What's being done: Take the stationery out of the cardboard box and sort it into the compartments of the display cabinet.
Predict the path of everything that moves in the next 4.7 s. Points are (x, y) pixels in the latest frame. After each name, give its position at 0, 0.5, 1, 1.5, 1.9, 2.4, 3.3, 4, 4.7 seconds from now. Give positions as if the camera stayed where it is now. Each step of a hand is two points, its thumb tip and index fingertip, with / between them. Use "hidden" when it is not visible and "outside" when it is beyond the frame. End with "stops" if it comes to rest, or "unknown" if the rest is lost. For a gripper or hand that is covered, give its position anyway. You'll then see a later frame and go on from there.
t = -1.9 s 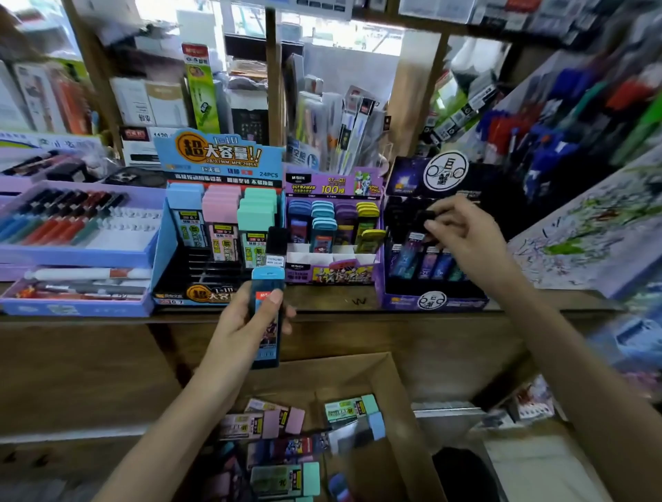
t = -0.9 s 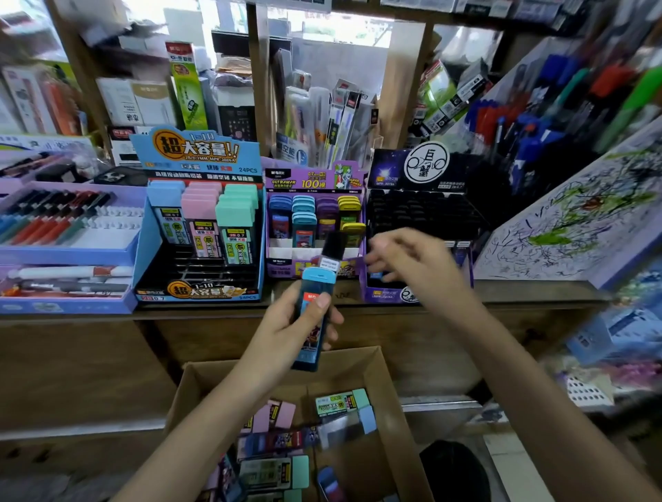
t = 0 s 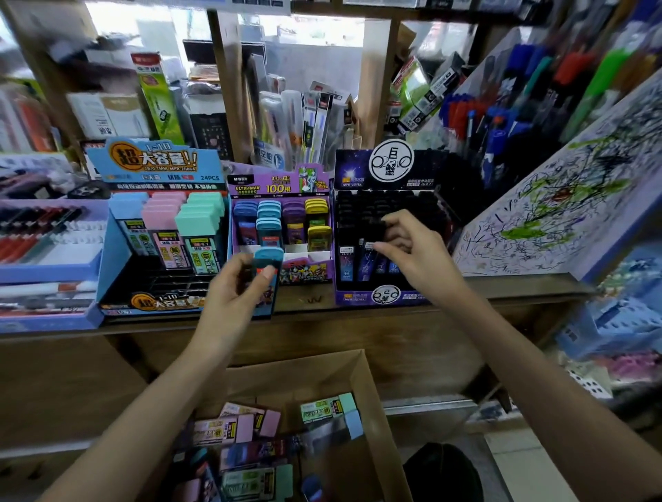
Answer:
teal Ultraman lead case: (265, 283) (257, 215) (267, 227) (271, 236) stops
blue and red Ultraman lead case: (255, 453) (255, 453) (255, 453) (255, 453) (255, 453) (255, 453) (253, 459) (267, 448) (242, 401)
wide pink-capped lead case: hidden hidden hidden hidden hidden hidden (225, 482) (213, 468) (225, 391)
slim black-capped purple lead case: hidden hidden hidden hidden hidden hidden hidden (198, 476) (202, 403)
left hand: (270, 267)/(273, 260) (255, 206)/(254, 192) (267, 226)/(268, 202) (259, 246)/(261, 212) (238, 446)/(245, 419) outside/(215, 455) outside/(200, 451) (222, 478)/(219, 458) (239, 394)/(242, 375)
right hand: (373, 243)/(376, 225) (372, 241)/(377, 228) (297, 287)/(291, 262) (300, 284)/(290, 262) (306, 406)/(300, 403) (276, 469)/(275, 437) (265, 500)/(272, 442) (270, 469)/(281, 454) (257, 368)/(254, 370)

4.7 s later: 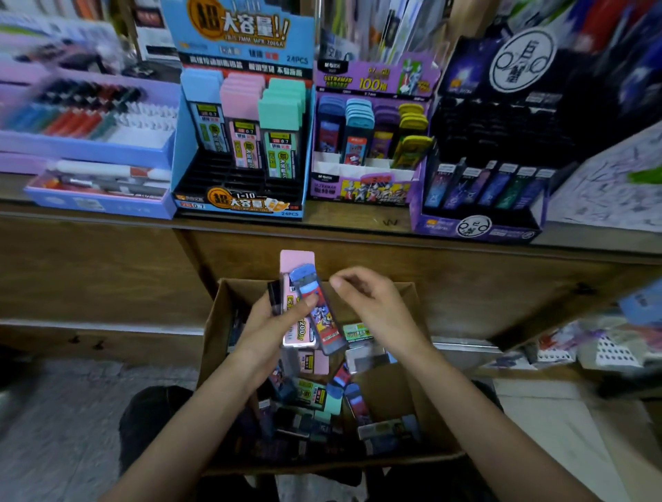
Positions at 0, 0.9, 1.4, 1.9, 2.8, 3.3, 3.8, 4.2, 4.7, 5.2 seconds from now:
blue and red Ultraman lead case: (318, 308) (361, 114) (332, 110) (329, 129) stops
wide pink-capped lead case: (298, 298) (273, 200) (265, 199) (265, 197) (304, 191) (238, 101) (246, 135) (249, 144) (243, 150) (243, 150)
slim black-capped purple lead case: (276, 305) (257, 250) (245, 237) (245, 235) (264, 230) (185, 237) (187, 220) (201, 222) (272, 209) (462, 172)
left hand: (315, 302)/(312, 286) (283, 189)/(289, 174) (270, 187)/(276, 169) (267, 183)/(274, 168) (277, 166)/(301, 173) (176, 187)/(193, 183) (172, 189)/(182, 172) (185, 189)/(187, 176) (277, 178)/(268, 157) (374, 206)/(375, 183)
right hand: (331, 280)/(328, 283) (375, 89)/(389, 79) (337, 92)/(344, 83) (330, 105)/(347, 98) (316, 141)/(314, 132) (238, 63)/(244, 49) (236, 104)/(239, 91) (245, 120)/(245, 88) (275, 156)/(270, 143) (489, 130)/(487, 120)

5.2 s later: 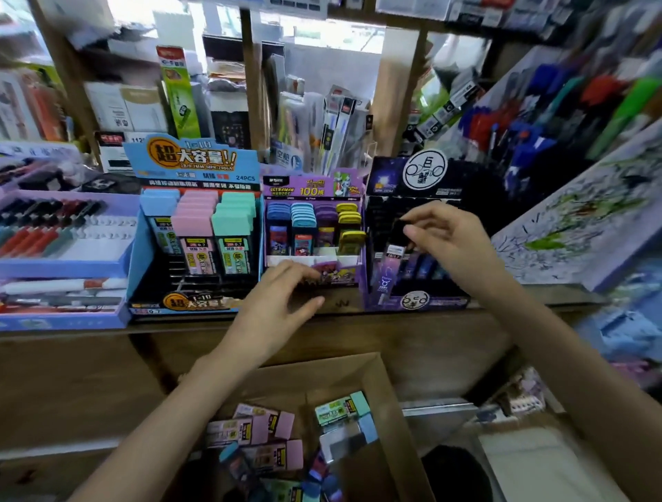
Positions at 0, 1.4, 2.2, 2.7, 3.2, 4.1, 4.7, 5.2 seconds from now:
slim black-capped purple lead case: (392, 261) (414, 266) stops
teal Ultraman lead case: (242, 472) (242, 472) (242, 472) (257, 456) (288, 428) (285, 472) (318, 490) (306, 483)
purple Ultraman lead case: hidden hidden hidden outside (269, 488) (263, 482) (242, 497) (253, 494)
slim black-capped blue lead case: hidden hidden hidden hidden hidden hidden (226, 486) outside
left hand: (322, 296)/(321, 275) (373, 322)/(380, 303) (175, 453)/(166, 411) (173, 451)/(167, 412) (241, 463)/(217, 448) (278, 500)/(247, 466) (248, 489)/(241, 471) (252, 482)/(256, 471)
right hand: (404, 229)/(400, 223) (437, 263)/(428, 249) outside outside/(243, 494) (292, 449)/(301, 410) (281, 488)/(297, 458) outside/(321, 493) outside

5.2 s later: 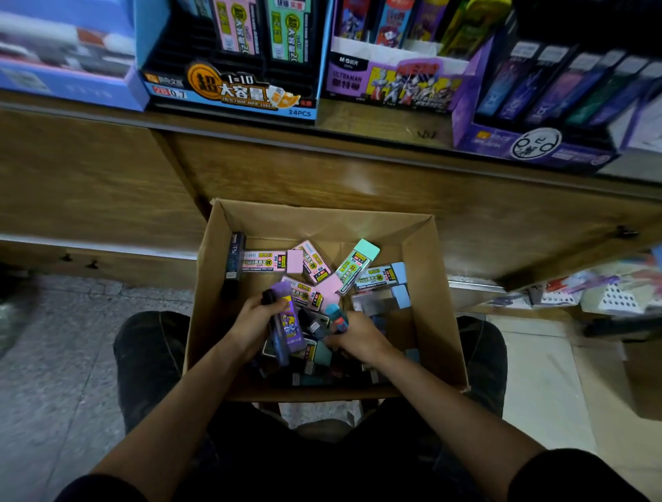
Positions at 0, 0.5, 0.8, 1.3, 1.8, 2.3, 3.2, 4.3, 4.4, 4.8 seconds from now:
teal Ultraman lead case: (336, 318) (371, 290) (389, 264) (442, 138) outside (395, 11) stops
slim black-capped dark teal lead case: (316, 326) (341, 274) (357, 248) (359, 119) (345, 41) (335, 64) (657, 17) (590, 92) stops
purple Ultraman lead case: (289, 316) (317, 284) (336, 258) (330, 126) (304, 37) (291, 62) (376, 78) (470, 113) (476, 112) outside
slim black-capped blue lead case: (275, 327) (299, 294) (313, 255) (296, 134) (267, 49) (257, 76) (330, 103) (399, 130) (402, 124) (316, 74)
left hand: (286, 307)/(290, 299) (325, 250)/(319, 250) (364, 234)/(342, 220) (357, 96)/(336, 69) outside (335, 17)/outside (397, 33)/(393, 37) (481, 61)/(468, 59) (486, 59)/(480, 56) outside
right hand: (324, 340)/(332, 337) (339, 280)/(340, 277) (354, 253)/(352, 250) (465, 68)/(441, 85) outside outside outside outside/(657, 22) (589, 13)/(572, 16) outside

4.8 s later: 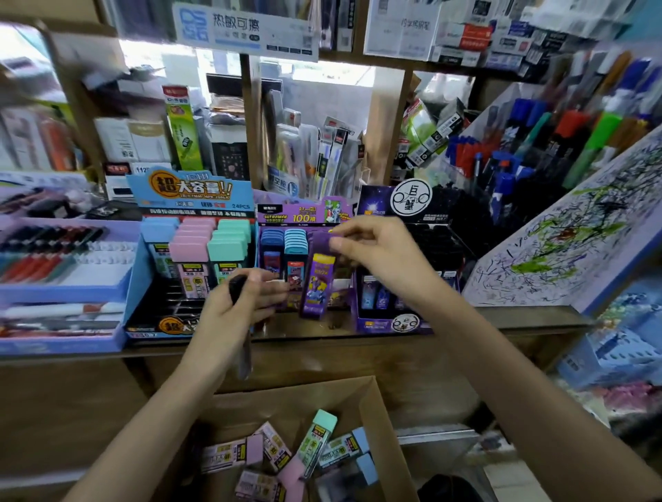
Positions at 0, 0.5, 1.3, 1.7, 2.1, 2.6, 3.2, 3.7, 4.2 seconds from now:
purple Ultraman lead case: (320, 274) (323, 245) (319, 260) (318, 267) stops
slim black-capped blue lead case: (241, 324) (232, 323) (276, 314) (362, 295) (445, 279) (435, 288) stops
left hand: (256, 270)/(277, 275) (219, 303)/(237, 285) (276, 296)/(270, 273) (333, 301)/(329, 286) (371, 313)/(357, 292) (367, 315)/(351, 289) (367, 316)/(350, 290) (330, 408)/(332, 392) (316, 455)/(307, 436)
right hand: (329, 244)/(328, 241) (330, 224)/(326, 216) (290, 247)/(285, 248) (375, 261)/(370, 256) (465, 254)/(458, 249) (453, 260)/(444, 250) (448, 267)/(440, 258) (443, 319)/(441, 317) (386, 437)/(383, 439)

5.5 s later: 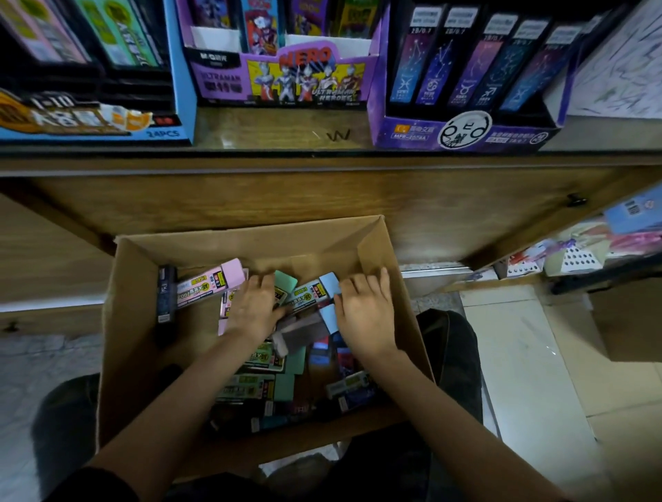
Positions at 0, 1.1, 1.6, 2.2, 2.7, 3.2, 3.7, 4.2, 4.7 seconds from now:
wide green-capped lead case: (279, 288) (279, 312) (238, 320) (224, 287) (169, 154) outside outside outside outside
wide blue-capped lead case: (307, 329) (298, 280) (251, 299) (248, 264) (212, 107) outside outside outside outside
wide blue-capped lead case: (312, 293) hidden (309, 291) (329, 263) (391, 98) outside outside outside outside
left hand: (289, 305)/(272, 277) (304, 313)/(298, 284) (253, 305)/(257, 293) (250, 272)/(244, 256) (216, 128)/(203, 80) outside outside outside outside
right hand: (340, 299)/(345, 291) (283, 264)/(290, 271) (301, 291)/(340, 275) (331, 248)/(343, 219) (381, 74)/(416, 13) outside unknown

